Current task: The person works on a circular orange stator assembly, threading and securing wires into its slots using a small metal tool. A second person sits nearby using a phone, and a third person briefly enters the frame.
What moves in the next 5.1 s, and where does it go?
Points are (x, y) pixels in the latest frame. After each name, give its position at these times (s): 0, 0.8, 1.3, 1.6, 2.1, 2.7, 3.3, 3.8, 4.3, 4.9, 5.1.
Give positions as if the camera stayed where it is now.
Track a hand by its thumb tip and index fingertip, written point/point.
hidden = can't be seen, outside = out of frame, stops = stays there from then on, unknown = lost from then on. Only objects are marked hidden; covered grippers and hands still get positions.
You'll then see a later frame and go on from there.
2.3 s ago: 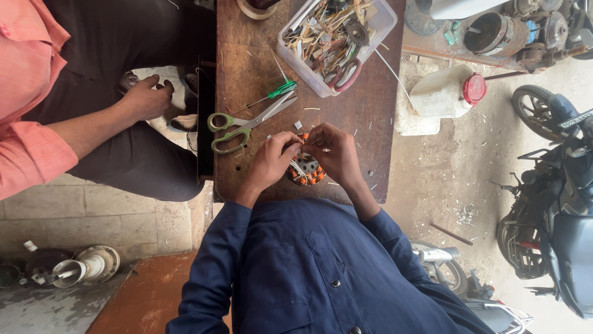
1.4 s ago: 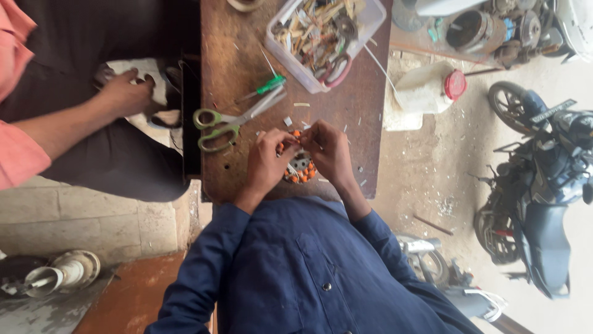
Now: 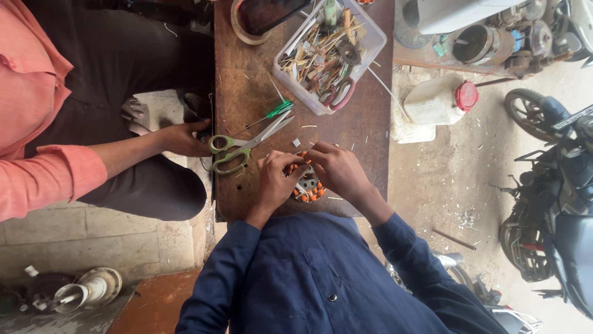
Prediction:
left hand: (309, 168)/(305, 160) (306, 164)/(306, 159) (307, 164)/(305, 160) (305, 168)/(305, 162) (311, 173)/(309, 168) (310, 171)/(308, 168) (313, 169)/(310, 165) (313, 167)/(310, 164) (303, 170)/(308, 161) (287, 170)/(290, 158) (287, 170)/(286, 160)
right hand: (312, 165)/(305, 157) (311, 164)/(314, 164) (313, 169)/(309, 160) (313, 168)/(315, 164) (328, 157)/(323, 148) (315, 173)/(312, 166) (313, 168)/(314, 168) (320, 168)/(315, 161) (305, 166)/(302, 166) (319, 181)/(319, 157) (303, 186)/(304, 165)

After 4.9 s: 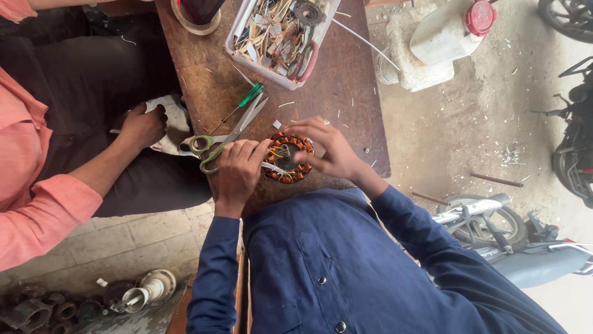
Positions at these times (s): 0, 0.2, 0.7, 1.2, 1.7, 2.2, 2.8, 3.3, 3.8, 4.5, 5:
yellow wire: (276, 151) (274, 154) (273, 155) (273, 157) (280, 160) hidden hidden hidden hidden (319, 143) (314, 159)
left hand: (267, 153)/(267, 139) (266, 153)/(263, 143) (265, 157)/(263, 144) (262, 158)/(260, 151) (275, 162)/(270, 164) (294, 163)/(286, 156) (293, 165)/(290, 156) (285, 141)/(283, 132) (288, 154)/(288, 147) (298, 157)/(296, 153) (289, 156)/(285, 151)
right hand: (295, 158)/(291, 133) (282, 167)/(276, 145) (284, 156)/(276, 145) (290, 153)/(285, 144) (295, 146)/(294, 140) (308, 136)/(304, 133) (305, 133)/(304, 131) (322, 130)/(322, 127) (325, 127)/(326, 124) (332, 128)/(332, 125) (322, 161)/(321, 162)

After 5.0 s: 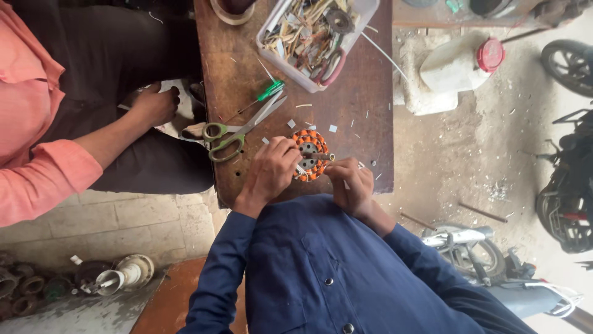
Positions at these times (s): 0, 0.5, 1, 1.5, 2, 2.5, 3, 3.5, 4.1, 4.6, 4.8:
yellow wire: (327, 163) (331, 151) (338, 148) (329, 151) (333, 143) (340, 140) (350, 139) (350, 146) (347, 147) (347, 144) (348, 142)
left hand: (301, 157)/(298, 151) (300, 150)/(293, 148) (296, 152)/(291, 148) (295, 152)/(291, 149) (303, 150)/(301, 145) (295, 149)/(293, 138) (307, 162)/(306, 148) (292, 158)/(284, 141) (295, 154)/(298, 147) (296, 158)/(301, 148) (306, 162)/(303, 153)
right hand: (334, 166)/(333, 167) (345, 158)/(347, 156) (357, 162)/(357, 158) (341, 155)/(341, 154) (347, 141)/(347, 139) (357, 133)/(359, 131) (372, 129)/(376, 127) (366, 139)/(368, 138) (356, 139)/(360, 138) (371, 132)/(374, 130) (377, 131)/(382, 128)

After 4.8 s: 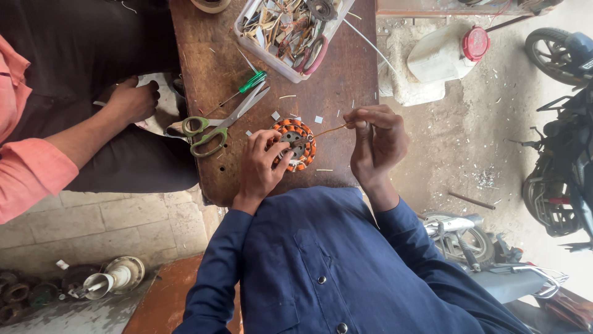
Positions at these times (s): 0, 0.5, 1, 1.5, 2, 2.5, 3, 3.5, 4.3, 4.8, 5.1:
yellow wire: (330, 130) (327, 136) (345, 129) (307, 135) (303, 169) (313, 141) (317, 112) (342, 153) (357, 148) (363, 135) (366, 134)
left hand: (290, 153)/(287, 145) (296, 145)/(296, 129) (313, 138)/(315, 128) (301, 131)/(300, 125) (287, 144)/(279, 129) (290, 145)/(286, 143) (299, 145)/(291, 134) (315, 131)/(317, 123) (317, 134)/(320, 126) (324, 141)/(326, 136) (327, 144)/(328, 137)
right hand: (359, 117)/(364, 115) (352, 126)/(354, 125) (344, 131)/(353, 98) (300, 140)/(302, 128) (300, 133)/(302, 125) (304, 129)/(307, 125) (308, 126)/(314, 123) (319, 124)/(322, 116) (322, 138)/(323, 133) (331, 143)/(334, 140) (333, 145)/(336, 142)

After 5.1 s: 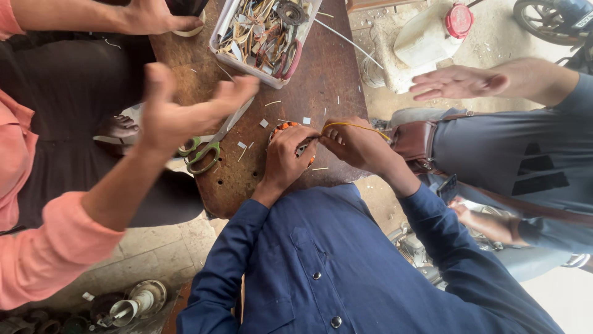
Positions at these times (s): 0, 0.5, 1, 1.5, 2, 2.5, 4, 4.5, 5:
orange wound stator: (292, 146) (294, 147) (294, 146) (297, 146) (310, 155) (306, 156) (298, 150) (298, 143) (303, 142)
yellow wire: (352, 124) (371, 118) (343, 123) (337, 145) (330, 162) (326, 149) (313, 100) stops
left hand: (316, 140)/(316, 133) (317, 140)/(314, 136) (317, 143)/(315, 139) (316, 141)/(315, 137) (307, 143)/(307, 138) (300, 136)/(298, 133) (293, 134)/(294, 131) (291, 134)/(292, 130) (299, 121)/(298, 119)
right hand: (322, 140)/(325, 137) (324, 143)/(323, 140) (322, 147)/(325, 144) (325, 146)/(324, 129) (413, 137)/(428, 134) (425, 108)/(449, 111) (306, 167)/(303, 159) (301, 158)/(305, 148) (310, 155)/(307, 146)

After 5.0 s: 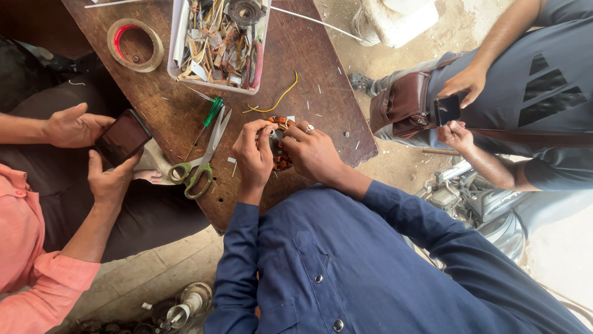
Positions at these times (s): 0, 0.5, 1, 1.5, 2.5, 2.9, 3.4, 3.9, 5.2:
left hand: (268, 125)/(267, 123) (276, 131)/(275, 126) (272, 126)/(260, 109) (274, 130)/(278, 116) (272, 122)/(276, 119) (273, 121)/(275, 118) (270, 123)/(271, 121) (269, 122)/(272, 121) (274, 119)/(276, 114)
right hand: (291, 152)/(286, 145) (281, 156)/(285, 139) (274, 133)/(271, 124) (279, 127)/(278, 123) (287, 142)/(289, 133) (289, 148)/(286, 138) (285, 142)/(285, 140) (283, 141)/(283, 130) (280, 148)/(279, 138)

